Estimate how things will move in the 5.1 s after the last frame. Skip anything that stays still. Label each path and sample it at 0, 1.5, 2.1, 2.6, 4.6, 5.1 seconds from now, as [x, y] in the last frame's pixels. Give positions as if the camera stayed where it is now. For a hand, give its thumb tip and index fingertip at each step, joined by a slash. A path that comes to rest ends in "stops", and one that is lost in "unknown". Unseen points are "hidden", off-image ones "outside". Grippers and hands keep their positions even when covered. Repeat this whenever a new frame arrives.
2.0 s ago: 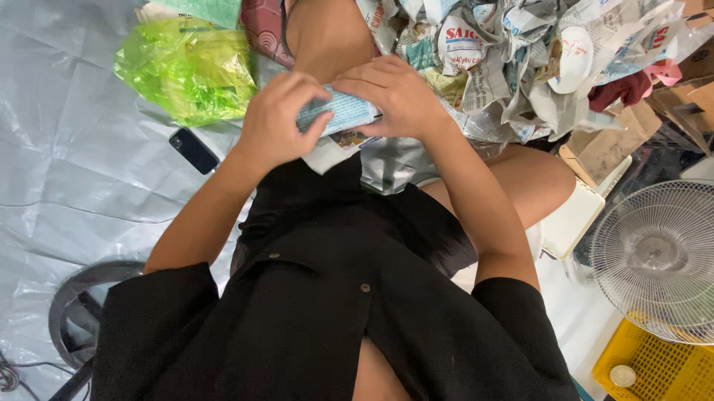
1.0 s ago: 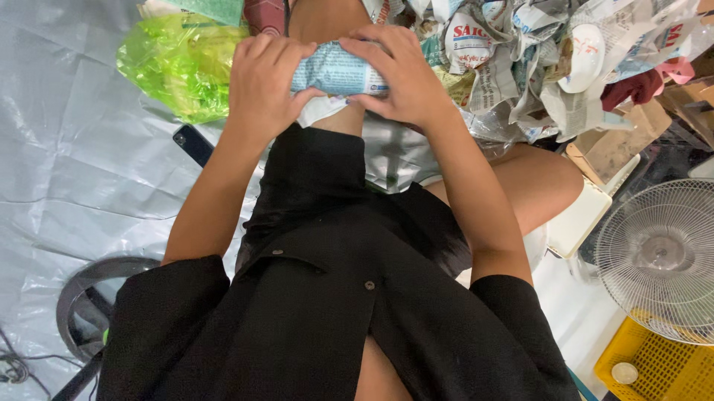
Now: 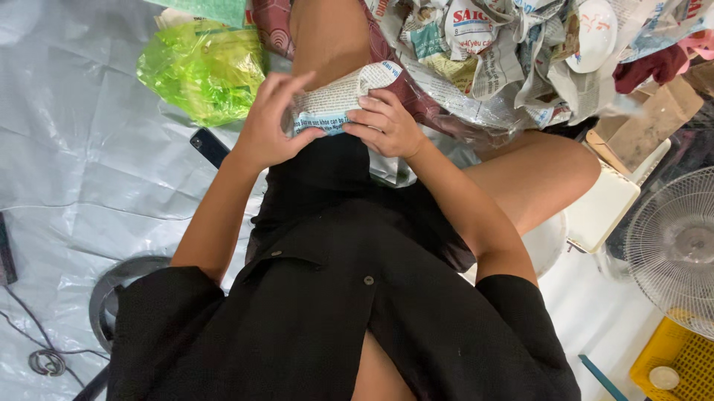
cup wrapped in blue-printed newspaper: [335, 105] [336, 120] [358, 135] [390, 142] hidden outside
left hand: [322, 135]/[312, 86] [314, 145]/[324, 107] [339, 150]/[352, 115] [372, 157]/[377, 112] outside outside
right hand: [357, 130]/[350, 124] [358, 158]/[366, 115] [370, 154]/[391, 100] [417, 170]/[434, 117] unknown

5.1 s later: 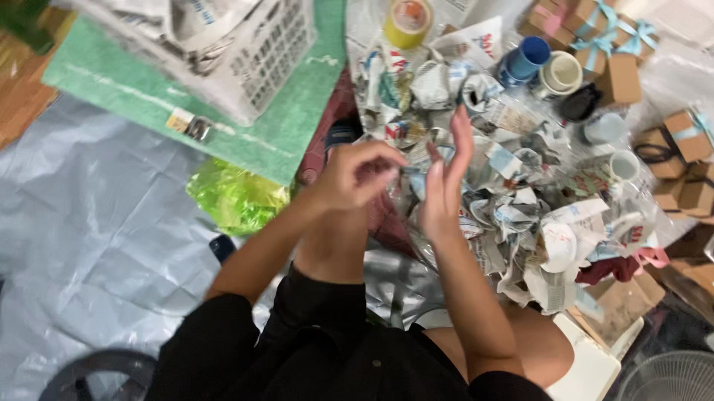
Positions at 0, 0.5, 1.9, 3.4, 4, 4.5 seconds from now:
green newspaper sheet with photo and red headline: hidden hidden hidden [204, 10] [453, 215] [452, 223]
left hand: [390, 172]/[399, 162] [223, 27]/[234, 1] [231, 76]/[241, 74] outside [439, 172]/[449, 154] [447, 211]/[460, 189]
right hand: [439, 164]/[460, 119] [340, 261]/[354, 212] [294, 255]/[301, 217] [328, 254]/[336, 224] [442, 243]/[470, 232] [458, 253]/[467, 254]

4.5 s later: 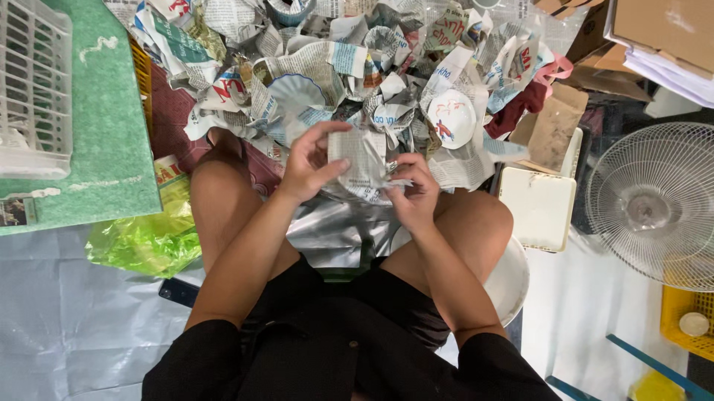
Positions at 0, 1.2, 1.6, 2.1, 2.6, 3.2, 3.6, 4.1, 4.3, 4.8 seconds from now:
green newspaper sheet with photo and red headline: [359, 163] [335, 152] [346, 167] [377, 181] [383, 202] [333, 162] [352, 172] [355, 160] [360, 180] [374, 173]
left hand: [341, 160]/[343, 125] [294, 118]/[298, 106] [305, 128]/[306, 125] [366, 177]/[361, 165] [388, 214]/[390, 177] [262, 153]/[267, 155] [282, 135]/[283, 135] [337, 147]/[336, 153] [339, 158]/[337, 165] [349, 155]/[353, 150]
right hand: [385, 184]/[393, 180] [377, 201]/[380, 201] [372, 181]/[374, 176] [379, 188]/[382, 186] [383, 199]/[391, 196] [424, 164]/[424, 159] [442, 162]/[453, 151] [562, 88]/[564, 66] outside [442, 1]/[458, 2]

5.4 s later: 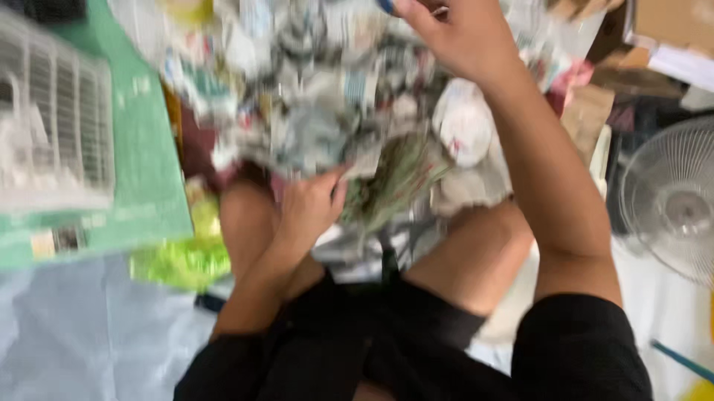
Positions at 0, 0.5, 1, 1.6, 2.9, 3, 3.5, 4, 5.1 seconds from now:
green newspaper sheet with photo and red headline: [390, 184] [240, 280] [245, 262] [248, 255] [255, 252] [254, 250] [255, 248] [263, 252] [213, 280]
small white cup with blue pattern: [393, 6] [265, 293] [254, 265] [239, 271] [238, 271] [236, 270] [236, 269] [233, 280] hidden
left hand: [342, 182]/[344, 172] [203, 277]/[207, 274] [194, 295]/[200, 290] [182, 287]/[185, 279] [221, 315]/[232, 322] [215, 305]/[229, 315] [221, 315]/[220, 296] [239, 314]/[222, 297] [164, 322]/[174, 307]
right hand: [405, 19]/[408, 16] [287, 321]/[281, 317] [267, 311]/[258, 293] [257, 295]/[235, 286] [256, 297]/[222, 289] [251, 297]/[220, 289] [255, 292]/[238, 289] [299, 267]/[312, 231] [237, 320]/[211, 318]

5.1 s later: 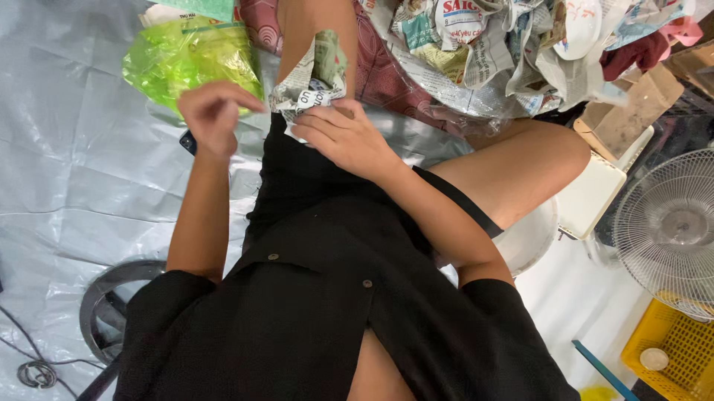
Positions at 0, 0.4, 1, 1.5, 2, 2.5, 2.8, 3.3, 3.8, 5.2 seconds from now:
green newspaper sheet with photo and red headline: [310, 87] [306, 78] [309, 97] [310, 92] [308, 95] [315, 86] [419, 16] outside outside outside
left hand: [251, 103]/[262, 96] [322, 94]/outside [297, 89]/[308, 91] [308, 106]/[312, 62] [291, 85]/[304, 49] [302, 74]/[312, 50] [421, 5]/outside [468, 30]/outside [469, 30]/outside outside
right hand: [311, 144]/[293, 125] [320, 135]/[302, 126] [326, 129]/[316, 110] [324, 130]/[323, 105] [318, 129]/[311, 102] [326, 128]/[323, 103] [412, 68]/[412, 44] outside outside [286, 135]/[275, 114]

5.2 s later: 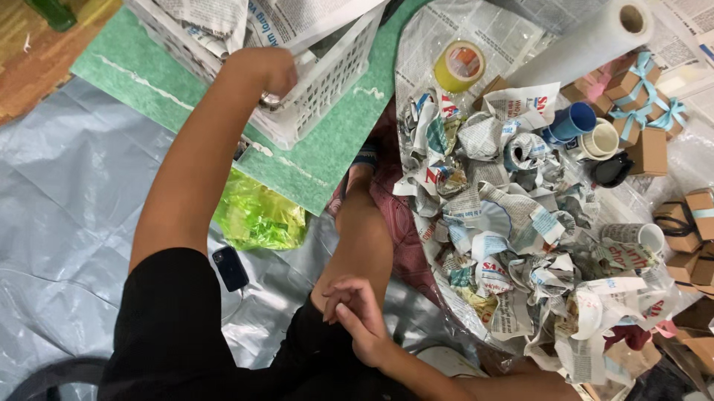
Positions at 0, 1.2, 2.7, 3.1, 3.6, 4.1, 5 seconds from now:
newspaper piece with blue headline: [268, 25] [284, 43] [529, 323] [545, 321] [550, 283] [535, 300] [553, 283]
left hand: [286, 88]/[292, 83] [243, 3]/outside [542, 319]/[530, 308] [520, 288]/[501, 289] [525, 271]/[519, 269] [528, 290]/[509, 304] [530, 285]/[511, 286]
right hand: [338, 309]/[336, 289] [360, 301]/[367, 268] [560, 335]/[548, 313] [551, 379]/[596, 335] [548, 336]/[578, 329] [513, 321]/[514, 307] [527, 309]/[544, 316]

